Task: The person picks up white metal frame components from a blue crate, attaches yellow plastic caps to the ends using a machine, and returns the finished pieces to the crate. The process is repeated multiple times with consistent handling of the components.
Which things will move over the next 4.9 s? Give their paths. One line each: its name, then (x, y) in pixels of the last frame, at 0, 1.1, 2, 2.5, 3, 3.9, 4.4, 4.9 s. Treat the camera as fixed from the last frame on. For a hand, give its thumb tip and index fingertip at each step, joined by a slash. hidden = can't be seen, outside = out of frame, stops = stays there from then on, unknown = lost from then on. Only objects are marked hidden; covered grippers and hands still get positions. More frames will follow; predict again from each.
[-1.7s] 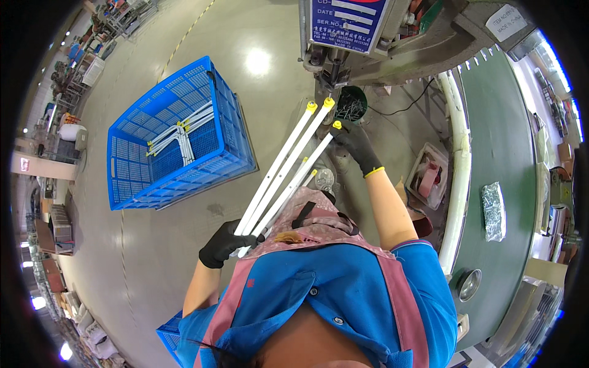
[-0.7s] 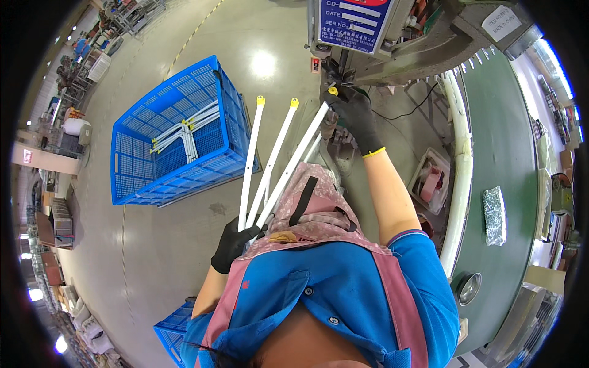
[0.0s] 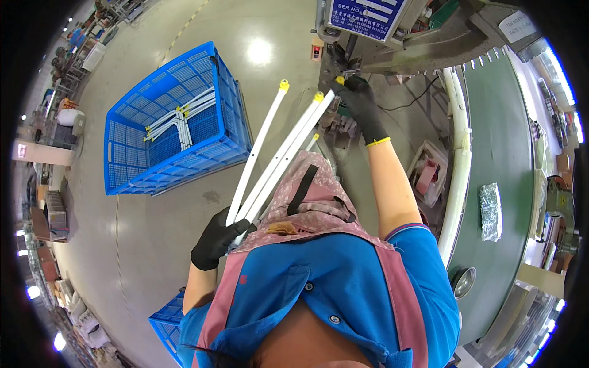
bunch of white U-shaped metal frames with yellow caps: (276, 163) (273, 161) (160, 226) (161, 326) outside hidden hidden hidden
left hand: (247, 225)/(249, 212) (248, 216)/(249, 211) (157, 233)/(155, 212) (139, 354)/(131, 332) outside (246, 321)/(248, 321) (218, 264)/(218, 264) (192, 215)/(190, 213)
right hand: (333, 86)/(334, 85) (347, 151)/(349, 158) (282, 190)/(276, 189) (229, 316)/(220, 313) (235, 362)/(232, 361) (244, 248)/(241, 239) (278, 207)/(284, 203) (246, 160)/(251, 157)

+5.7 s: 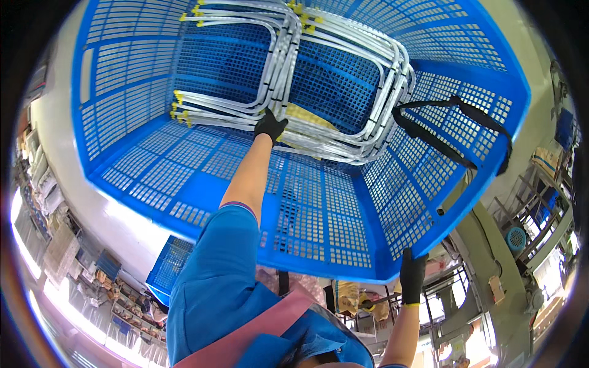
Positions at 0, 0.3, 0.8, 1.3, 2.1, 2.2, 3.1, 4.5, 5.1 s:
bunch of white U-shaped metal frames with yellow caps: (280, 78) (280, 76) (280, 79) (312, 204) outside outside outside outside outside
left hand: (287, 125)/(268, 113) (290, 119)/(265, 107) (280, 119)/(275, 111) (246, 256)/(252, 225) outside outside outside outside outside
right hand: (407, 251)/(421, 249) (408, 257)/(425, 252) (406, 252)/(418, 249) (400, 231)/(416, 230) outside outside outside outside outside

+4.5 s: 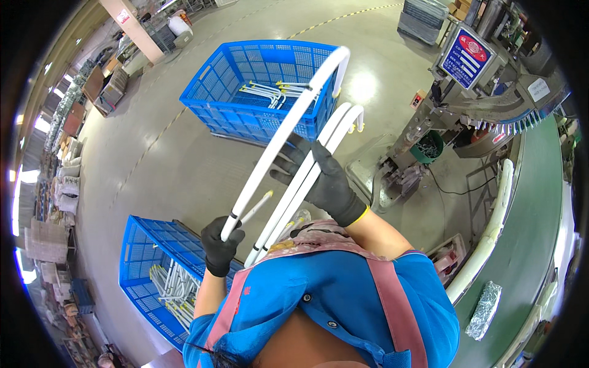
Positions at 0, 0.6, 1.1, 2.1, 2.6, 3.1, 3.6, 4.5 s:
bunch of white U-shaped metal frames with yellow caps: (293, 170) (302, 162) (315, 152) (362, 162) (371, 155) (362, 149) (360, 153) (364, 161)
left hand: (241, 228)/(236, 223) (244, 160)/(268, 166) (287, 182)/(303, 177) (302, 187)/(314, 182) (312, 186)/(317, 181) (304, 166)/(308, 172) (310, 170)/(310, 177) (316, 181)/(318, 185)
right hand: (319, 143)/(287, 137) (275, 182)/(265, 173) (282, 202)/(273, 200) (421, 151)/(433, 148) (427, 124)/(431, 120) (423, 125)/(426, 123) (419, 134)/(421, 131) (422, 142)/(425, 140)

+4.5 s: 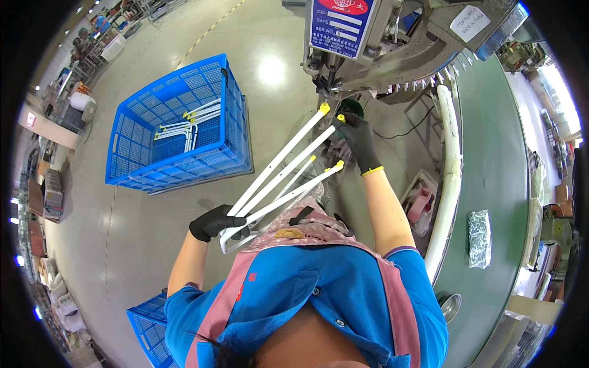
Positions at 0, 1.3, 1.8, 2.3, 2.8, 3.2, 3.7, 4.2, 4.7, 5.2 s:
bunch of white U-shaped metal frames with yellow caps: (282, 175) (277, 179) (277, 176) (277, 180) (277, 178) (281, 178) (278, 173) (270, 172) (272, 174) (268, 177)
left hand: (245, 222)/(250, 221) (250, 228)/(254, 227) (246, 232)/(251, 235) (251, 232)/(256, 235) (250, 235)/(253, 228) (250, 239)/(254, 232) (249, 243)/(253, 230) (251, 237)/(256, 225) (251, 237)/(253, 227) (245, 235)/(249, 226)
right hand: (335, 122)/(339, 116) (322, 101)/(322, 99) (315, 100)/(315, 103) (317, 104)/(315, 109) (325, 122)/(327, 123) (330, 136)/(333, 135) (332, 108)/(333, 103) (322, 102)/(324, 96) (317, 96)/(315, 99) (315, 105)/(317, 111)

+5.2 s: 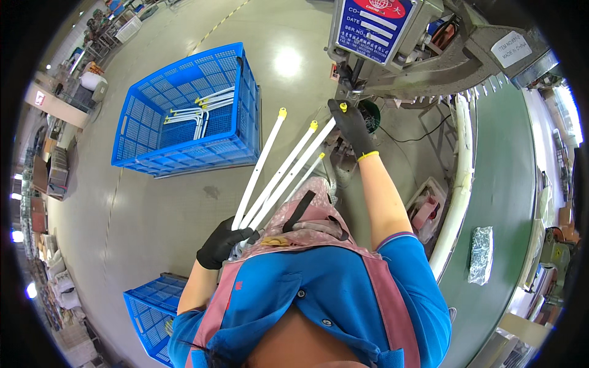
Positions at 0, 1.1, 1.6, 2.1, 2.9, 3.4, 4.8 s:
bunch of white U-shaped metal frames with yellow caps: (278, 175) (212, 139) (252, 104) (309, 144) (337, 164) (302, 169) (284, 165)
left hand: (251, 232)/(255, 222) (213, 157)/(217, 128) (204, 90)/(225, 55) (200, 133)/(239, 109) (302, 192)/(309, 186) (262, 206)/(268, 198) (244, 193)/(248, 194)
right hand: (332, 104)/(334, 110) (330, 166)/(320, 177) (304, 197)/(272, 172) (413, 177)/(391, 152) (271, 198)/(265, 199) (367, 138)/(378, 125) (343, 119)/(348, 113)

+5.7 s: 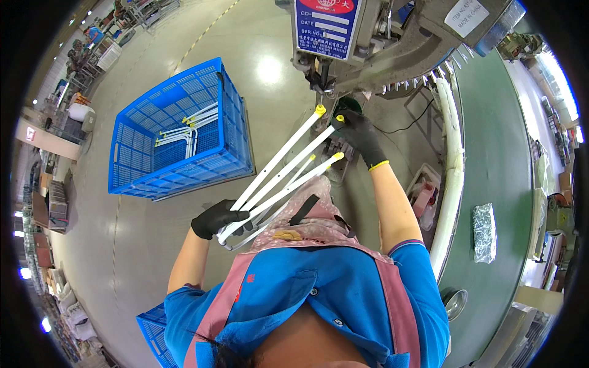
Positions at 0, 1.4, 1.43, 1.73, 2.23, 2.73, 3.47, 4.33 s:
bunch of white U-shaped metal frames with yellow caps: (279, 177) (276, 178) (276, 179) (277, 182) (280, 175) (267, 170) (263, 173) (264, 180)
left hand: (249, 216)/(252, 214) (253, 231)/(256, 232) (253, 231)/(256, 232) (253, 234)/(258, 229) (253, 236)/(259, 227) (244, 235)/(248, 223) stops
right hand: (334, 124)/(339, 116) (317, 110)/(321, 106) (317, 112)/(321, 109) (326, 138)/(326, 133) (328, 128)/(329, 119) (325, 106)/(326, 96) (317, 104)/(319, 98) (309, 118)/(307, 104)

